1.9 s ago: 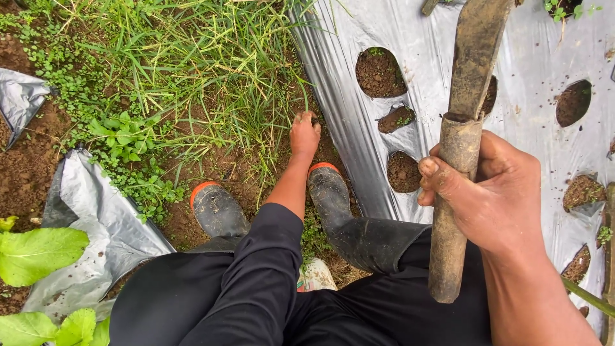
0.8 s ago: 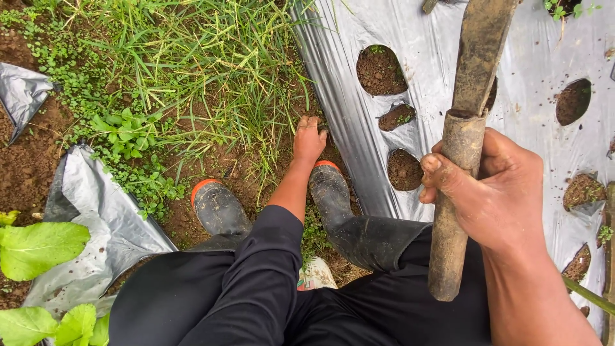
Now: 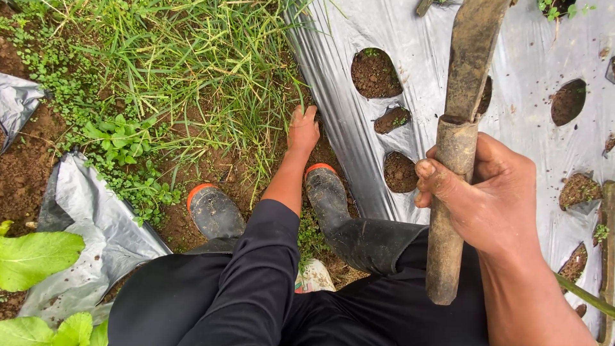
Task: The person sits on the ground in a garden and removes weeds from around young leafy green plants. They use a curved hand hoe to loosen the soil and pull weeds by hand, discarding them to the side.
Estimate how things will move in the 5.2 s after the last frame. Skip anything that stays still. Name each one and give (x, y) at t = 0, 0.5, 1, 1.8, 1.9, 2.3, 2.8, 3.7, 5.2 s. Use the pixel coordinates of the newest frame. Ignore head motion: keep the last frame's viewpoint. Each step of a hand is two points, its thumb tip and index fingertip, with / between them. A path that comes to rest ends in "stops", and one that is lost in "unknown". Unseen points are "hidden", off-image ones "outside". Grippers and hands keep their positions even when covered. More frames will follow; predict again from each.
curved hand hoe with wooden handle: (457, 132) (459, 128) (461, 125) (452, 153) (449, 158) (463, 163) (448, 154) (454, 148) (453, 147)
left hand: (313, 127)/(315, 109) (316, 128)/(315, 110) (308, 130)/(315, 121) (292, 219)/(294, 208) (296, 224)/(296, 212) (296, 234)/(301, 224) (300, 181)/(299, 178) (287, 142)/(284, 142) (305, 146)/(304, 138)
right hand: (421, 170)/(432, 161) (423, 167)/(433, 158) (424, 164)/(434, 155) (419, 165)/(434, 175) (417, 170)/(433, 180) (429, 175)/(441, 181) (417, 176)/(430, 179) (423, 177)/(430, 172) (422, 181)/(429, 177)

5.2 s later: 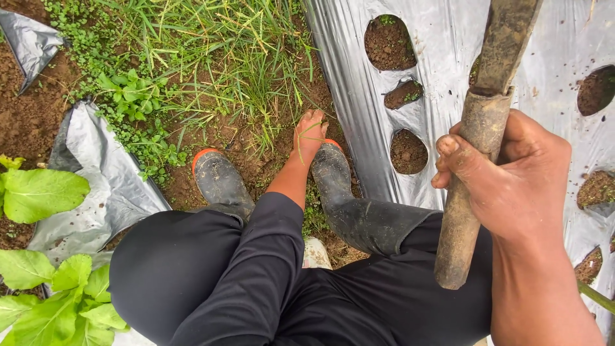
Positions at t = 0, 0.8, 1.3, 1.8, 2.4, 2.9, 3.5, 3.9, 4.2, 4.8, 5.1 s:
curved hand hoe with wooden handle: (486, 108) (498, 105) (428, 146) (385, 174) (346, 172) (327, 170) (325, 169) (327, 165) (326, 166) (328, 162) (329, 163)
small weed tuft: hidden hidden hidden hidden (278, 143) (278, 134) (278, 134) (277, 137) (278, 138) (295, 164) (290, 167)
left hand: (322, 125)/(322, 117) (314, 143)/(316, 142) (311, 213)/(302, 220) (308, 182)/(301, 170) (307, 135)/(297, 125) (287, 134)/(289, 132) (288, 136)/(289, 135) (287, 138)/(287, 142) (288, 140)/(286, 140) (300, 168)/(304, 171) (292, 172)/(294, 172)
right hand: (446, 145)/(455, 140) (457, 140)/(466, 140) (407, 166)/(419, 168) (370, 181)/(374, 187) (333, 184)/(348, 184) (320, 180)/(331, 182) (319, 180)/(330, 182) (318, 175)/(330, 177) stops

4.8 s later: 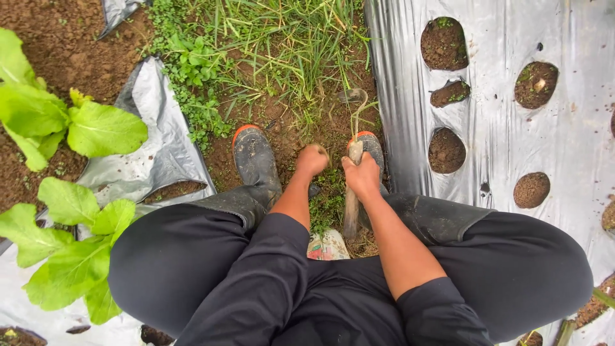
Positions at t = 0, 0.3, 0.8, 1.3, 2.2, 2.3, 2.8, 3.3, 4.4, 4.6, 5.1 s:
small grass tuft: (307, 119) (307, 119) (307, 119) (310, 111) (307, 113) (308, 114) (304, 126) (311, 167) hidden hidden hidden
left hand: (324, 156)/(327, 160) (315, 160)/(317, 160) (322, 124)/(318, 116) (317, 124)/(314, 130) (315, 124)/(311, 120) (315, 125)/(311, 121) (315, 135)/(316, 138) (317, 161)/(312, 165) (307, 122)/(299, 123) (301, 125)/(302, 128) (307, 132)/(303, 132)

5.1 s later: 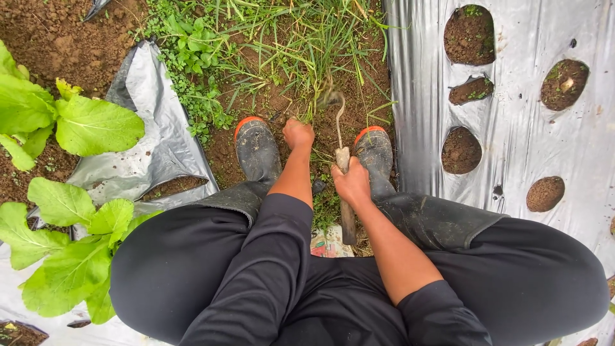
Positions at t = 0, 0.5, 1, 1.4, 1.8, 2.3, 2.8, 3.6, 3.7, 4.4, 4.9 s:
grass tuft with roots: (306, 113) (305, 116) (314, 188) hidden hidden hidden hidden hidden hidden hidden hidden
clump of long grass: hidden hidden (308, 86) (308, 86) (308, 86) (308, 92) (311, 85) (308, 99) (309, 102) (327, 104) (329, 152)
left hand: (304, 126)/(300, 126) (305, 128)/(303, 131) (320, 181)/(312, 180) (309, 136)/(299, 132) (315, 120)/(293, 106) (312, 109)/(297, 103) (318, 101)/(302, 92) (301, 100)/(296, 95) (301, 103)/(300, 95) (321, 116)/(323, 105) (323, 105)/(319, 92)
right hand: (336, 167)/(344, 167) (338, 166)/(346, 165) (337, 163)/(346, 163) (339, 164)/(348, 165) (338, 165)/(348, 167) (341, 156)/(348, 158) stops

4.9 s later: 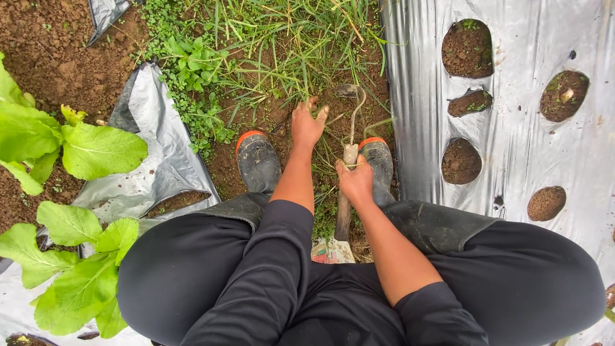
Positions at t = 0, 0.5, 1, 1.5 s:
clump of long grass: (329, 159) (328, 198) stops
left hand: (322, 111)/(317, 98) (312, 116)/(306, 109) (311, 118)/(305, 115) (311, 122)/(306, 120)

